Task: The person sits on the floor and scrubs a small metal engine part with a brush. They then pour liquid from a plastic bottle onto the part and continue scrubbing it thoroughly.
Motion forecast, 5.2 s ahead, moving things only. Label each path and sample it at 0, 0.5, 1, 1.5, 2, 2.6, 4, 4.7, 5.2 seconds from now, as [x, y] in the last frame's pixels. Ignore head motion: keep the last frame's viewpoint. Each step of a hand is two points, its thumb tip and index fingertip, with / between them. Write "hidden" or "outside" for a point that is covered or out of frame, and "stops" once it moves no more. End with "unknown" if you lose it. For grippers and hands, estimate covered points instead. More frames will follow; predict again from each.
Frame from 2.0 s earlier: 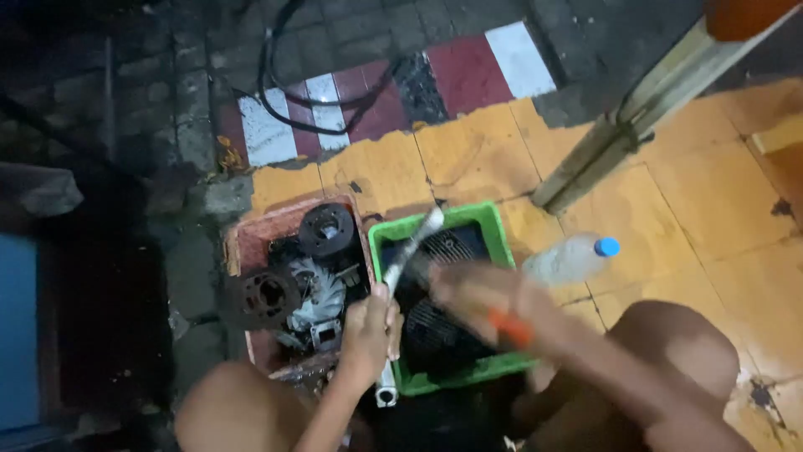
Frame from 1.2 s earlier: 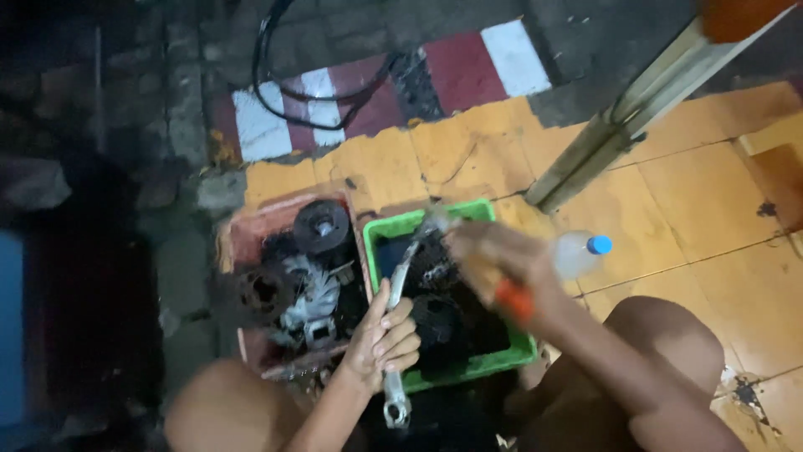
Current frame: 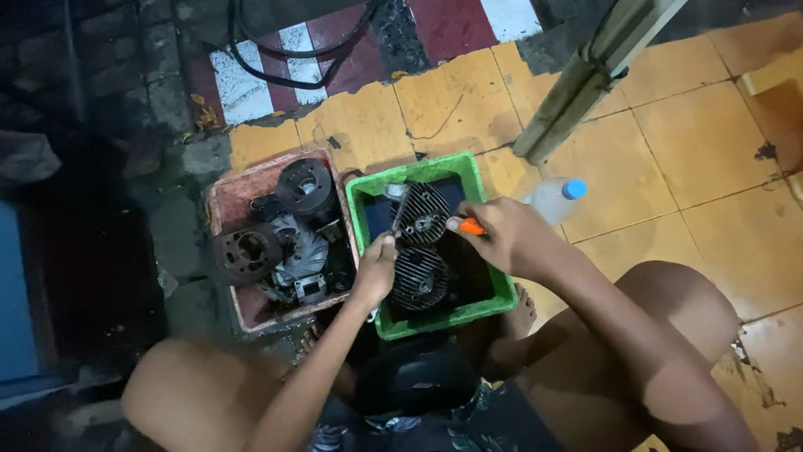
silver metal kick-start lever: [394, 230] [419, 231] [416, 231] [413, 228] stops
paintbrush with orange-tipped handle: [468, 226] [485, 231] [475, 237] [466, 240] [456, 237] [348, 266] [309, 272] [337, 253] [415, 230]
small square metal reed valve block: [310, 289] [310, 289] [310, 289] [310, 289] [310, 289] hidden hidden [286, 231] [346, 221]
left hand: [390, 241]/[400, 237] [419, 237]/[417, 224] [421, 235]/[416, 231] [420, 234]/[410, 229] [415, 235]/[401, 235] [296, 278]/[298, 282] [297, 298]/[294, 294] [258, 220]/[292, 197] [302, 207]/[350, 196]
right hand: [464, 236]/[463, 226] [475, 233]/[477, 230] [472, 241]/[463, 227] [460, 244]/[454, 234] [441, 239]/[447, 238] [346, 277]/[359, 270] [318, 281]/[319, 275] [324, 253]/[317, 246] [392, 225]/[382, 222]

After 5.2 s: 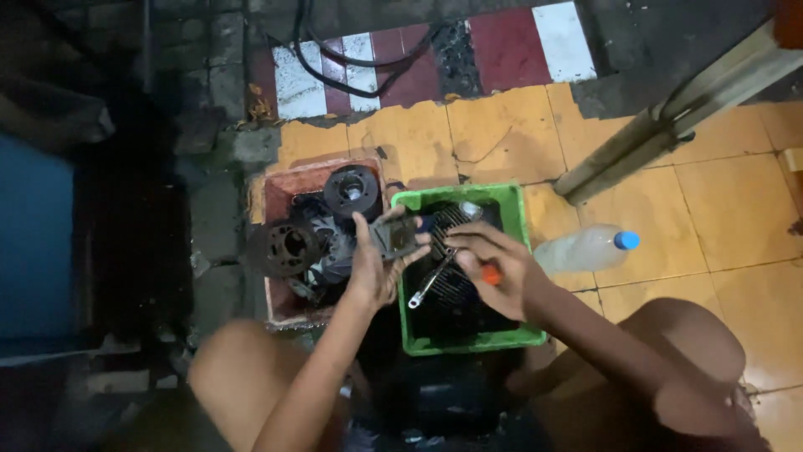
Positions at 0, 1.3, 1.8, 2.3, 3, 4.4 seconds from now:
paintbrush with orange-tipped handle: [484, 269] [484, 303] [480, 301] [498, 284] [525, 267] [518, 286]
small square metal reed valve block: [395, 236] [409, 259] [411, 260] [415, 255] [427, 268] [424, 272]
left hand: [353, 213]/[401, 209] [372, 234]/[425, 233] [372, 232]/[425, 228] [379, 225]/[438, 224] [405, 232]/[451, 238] [406, 236]/[450, 242]
right hand: [461, 259]/[448, 252] [461, 303]/[453, 303] [460, 301]/[454, 299] [481, 292]/[472, 291] [494, 261]/[486, 253] [484, 291]/[474, 286]

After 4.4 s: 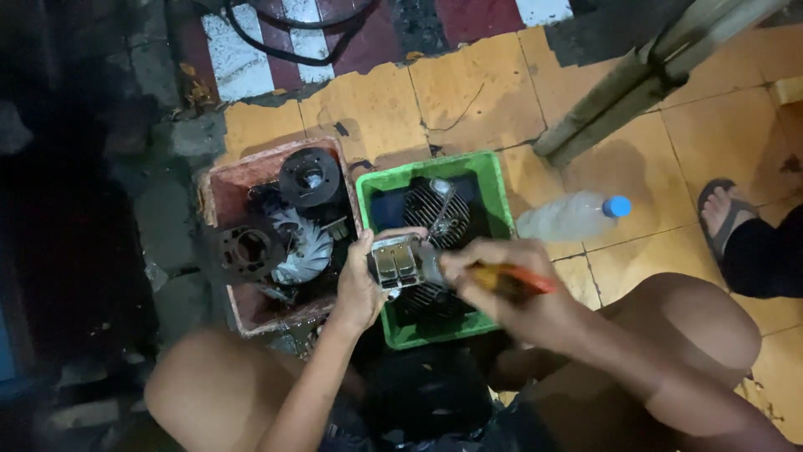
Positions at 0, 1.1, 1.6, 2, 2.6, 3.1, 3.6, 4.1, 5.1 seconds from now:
paintbrush with orange-tipped handle: [483, 272] [482, 266] [483, 268] [484, 265] [497, 251] [494, 262] [474, 284] [467, 307] [461, 321]
small square metal reed valve block: [397, 262] [399, 259] [397, 262] [402, 262] [400, 262] [396, 265] [400, 264] [405, 266] [412, 282]
left hand: [368, 228]/[418, 228] [374, 224]/[418, 227] [372, 229]/[416, 229] [376, 231]/[420, 230] [376, 231]/[419, 228] [377, 233]/[420, 230] [379, 232]/[423, 231] [396, 233]/[424, 243] [402, 242]/[426, 259]
right hand: [448, 282]/[436, 277] [453, 279]/[441, 274] [454, 284]/[437, 275] [454, 279]/[451, 260] [462, 250]/[451, 245] [443, 266]/[453, 249] [448, 300]/[439, 296] [464, 314]/[434, 310] [429, 341]/[454, 342]

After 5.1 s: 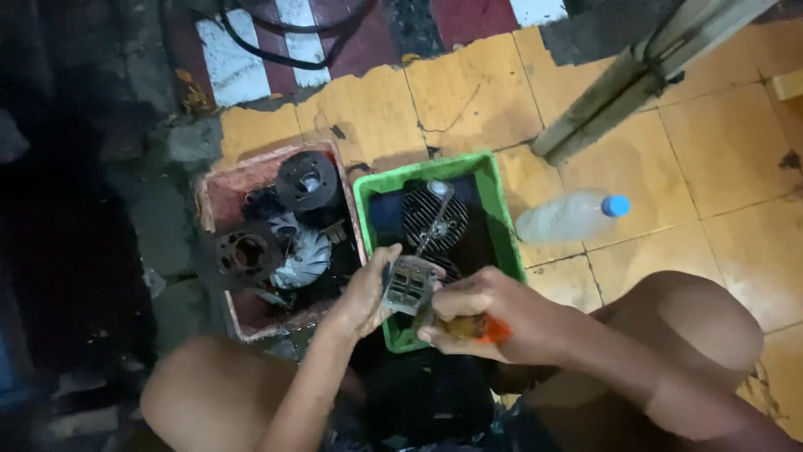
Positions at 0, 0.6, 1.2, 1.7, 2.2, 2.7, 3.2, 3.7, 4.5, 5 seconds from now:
paintbrush with orange-tipped handle: [459, 325] [474, 293] [479, 286] [479, 277] [472, 282] [465, 323] [456, 347] [462, 338] [468, 332] [464, 325]
left hand: [399, 245]/[424, 261] [400, 242]/[433, 258] [401, 243]/[434, 263] [395, 240]/[425, 254] [402, 245]/[434, 264] [406, 247]/[433, 263] [402, 249]/[443, 279] [403, 249]/[433, 262] [404, 249]/[448, 275] [393, 240]/[429, 252]
right hand: [426, 346]/[453, 346] [445, 310]/[454, 294] [474, 294]/[465, 285] [451, 279]/[468, 282] [446, 290]/[468, 298] [427, 337]/[452, 339] [416, 354]/[434, 356] [432, 349]/[434, 343] [427, 344]/[467, 351] [448, 301]/[457, 293]

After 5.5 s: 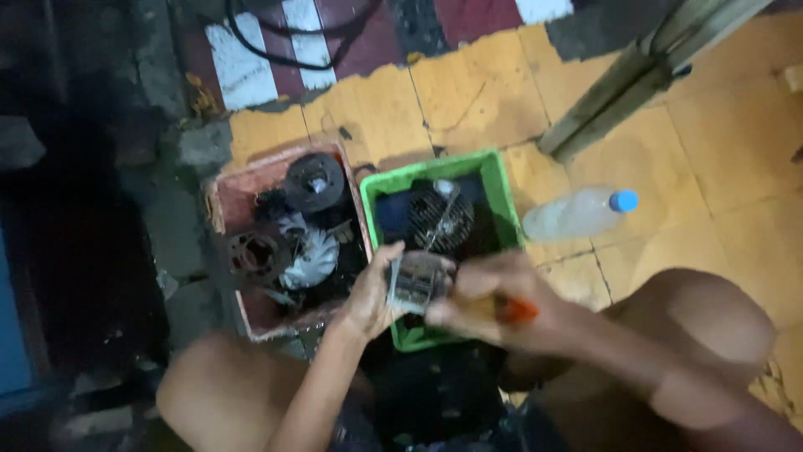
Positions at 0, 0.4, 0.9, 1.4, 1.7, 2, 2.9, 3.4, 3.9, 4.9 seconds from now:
paintbrush with orange-tipped handle: [479, 305] [491, 280] [504, 315] [504, 311] [516, 304] [515, 284] [481, 253] [463, 300] [469, 291] [477, 269]
small square metal reed valve block: [417, 281] [421, 280] [403, 288] [404, 288] [410, 287] [410, 274] [364, 268] [353, 264] stops
left hand: [401, 243]/[443, 258] [403, 242]/[439, 255] [400, 247]/[438, 266] [396, 246]/[443, 271] [399, 243]/[446, 264] [390, 235]/[438, 240] [317, 278]/[353, 220] [315, 281]/[339, 228] [318, 276]/[345, 225] [309, 257]/[348, 223]
right hand: [439, 317]/[459, 321] [448, 287]/[481, 296] [457, 318]/[485, 322] [458, 323]/[478, 325] [467, 318]/[484, 314] [475, 275]/[490, 283] [444, 248]/[471, 264] [423, 296]/[440, 312] [429, 281]/[442, 289] [439, 266]/[430, 279]

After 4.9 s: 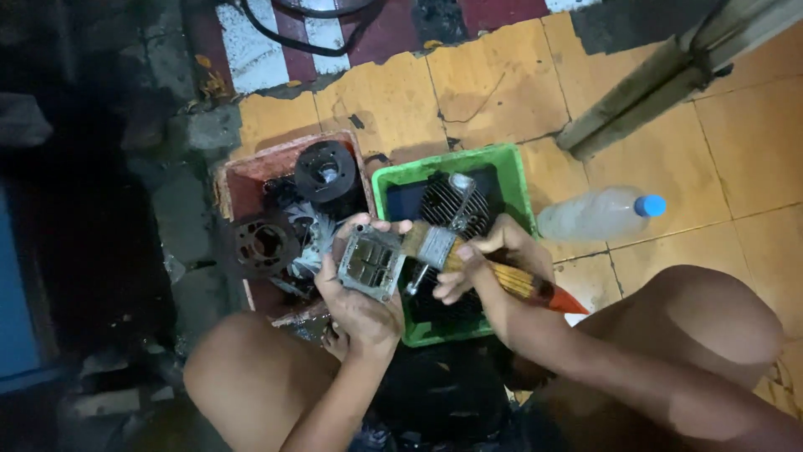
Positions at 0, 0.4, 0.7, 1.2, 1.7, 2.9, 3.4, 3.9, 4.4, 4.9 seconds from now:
paintbrush with orange-tipped handle: [497, 272] [485, 296] [475, 318] [471, 320] [460, 327] [475, 318] [506, 244] [497, 223] [496, 212] [492, 215]
small square metal reed valve block: [371, 262] [375, 264] [375, 259] [382, 259] [381, 261] [393, 264] [375, 254] [374, 255] [374, 247] [376, 247]
left hand: [325, 254]/[366, 220] [338, 257]/[367, 222] [331, 250]/[370, 220] [341, 237]/[386, 215] [347, 236]/[392, 215] [359, 231]/[412, 221] [339, 229]/[390, 224] stops
right hand: [457, 267]/[447, 280] [517, 315]/[450, 305] [427, 311]/[445, 316] [439, 314]/[449, 326] [445, 296]/[454, 299] [439, 311]/[442, 313] [505, 233]/[500, 243] [507, 219]/[505, 217] [488, 206]/[501, 211] [545, 242]/[570, 259]

